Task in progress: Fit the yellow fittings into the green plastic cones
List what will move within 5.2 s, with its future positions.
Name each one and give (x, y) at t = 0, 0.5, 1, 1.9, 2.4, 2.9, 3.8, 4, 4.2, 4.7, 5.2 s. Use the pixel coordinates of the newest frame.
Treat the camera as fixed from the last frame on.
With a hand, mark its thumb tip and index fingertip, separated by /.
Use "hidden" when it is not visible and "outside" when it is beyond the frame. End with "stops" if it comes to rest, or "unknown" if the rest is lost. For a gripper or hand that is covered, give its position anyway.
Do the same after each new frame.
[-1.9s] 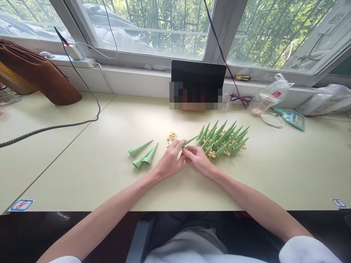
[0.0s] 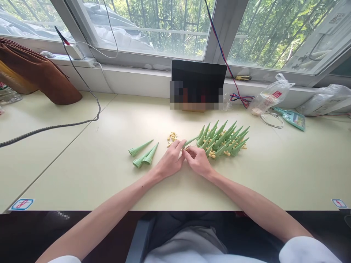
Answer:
left hand: (183, 153)/(190, 142) (185, 153)/(190, 142) (184, 152)/(191, 141) (185, 153)/(190, 141) (184, 153)/(191, 141) (184, 153)/(188, 142) (187, 149)/(189, 143) (184, 144)/(190, 145) (182, 142)/(189, 145) (183, 143)/(187, 143) (183, 145)/(184, 141)
right hand: (183, 151)/(186, 158) (184, 148)/(186, 158) (182, 150)/(185, 158) (185, 147)/(186, 157) (182, 150)/(186, 158) (182, 151)/(185, 158) (181, 152)/(181, 155) stops

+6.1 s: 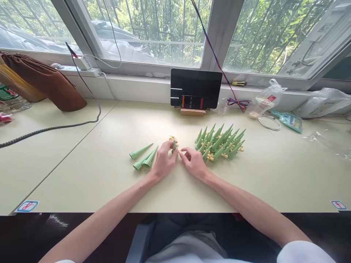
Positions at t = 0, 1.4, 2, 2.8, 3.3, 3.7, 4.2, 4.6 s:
small yellow fitting: hidden hidden hidden (171, 125) (178, 141) (183, 151) stops
left hand: (177, 149)/(178, 146) (166, 134)/(168, 135) (168, 142)/(166, 144) (173, 126)/(174, 126) (184, 156)/(189, 156) (180, 154)/(185, 153) (178, 154)/(183, 152) (165, 143)/(167, 144)
right hand: (181, 154)/(179, 153) (180, 154)/(188, 162) (179, 154)/(186, 163) (180, 154)/(180, 157) (183, 154)/(179, 149) (185, 153)/(179, 150) (184, 152)/(180, 150) (185, 150)/(182, 150)

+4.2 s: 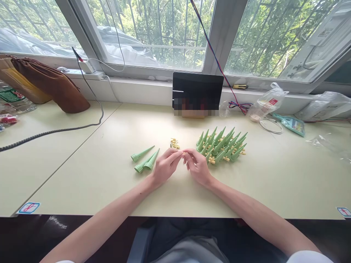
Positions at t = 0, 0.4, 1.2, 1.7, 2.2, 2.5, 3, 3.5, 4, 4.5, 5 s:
left hand: (180, 157)/(185, 155) (167, 146)/(168, 146) (176, 156)/(177, 153) (178, 155)/(178, 150) (181, 153)/(180, 149) (182, 154)/(183, 152) stops

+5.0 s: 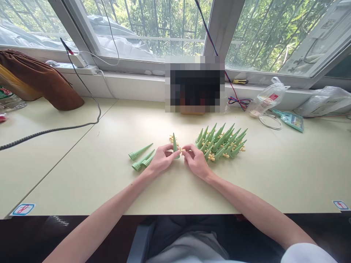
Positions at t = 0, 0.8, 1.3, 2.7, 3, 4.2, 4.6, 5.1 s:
right hand: (183, 151)/(182, 152) (183, 150)/(183, 154) (183, 149)/(184, 157) (185, 147)/(187, 161) (186, 147)/(188, 165) (183, 151)/(184, 152) stops

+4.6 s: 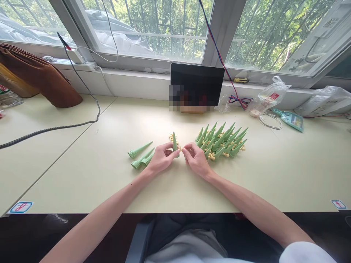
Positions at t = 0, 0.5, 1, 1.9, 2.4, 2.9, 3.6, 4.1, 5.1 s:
right hand: (183, 149)/(184, 152) (183, 150)/(184, 152) (183, 150)/(182, 150) (183, 150)/(183, 150) (183, 148)/(184, 155) (184, 147)/(187, 160) (183, 150)/(181, 150) stops

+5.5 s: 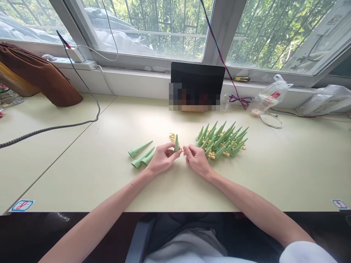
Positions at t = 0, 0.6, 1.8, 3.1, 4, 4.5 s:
right hand: (184, 147)/(186, 157) (186, 146)/(187, 161) (182, 149)/(182, 150) (183, 149)/(183, 150) (183, 149)/(185, 153) (183, 148)/(186, 156)

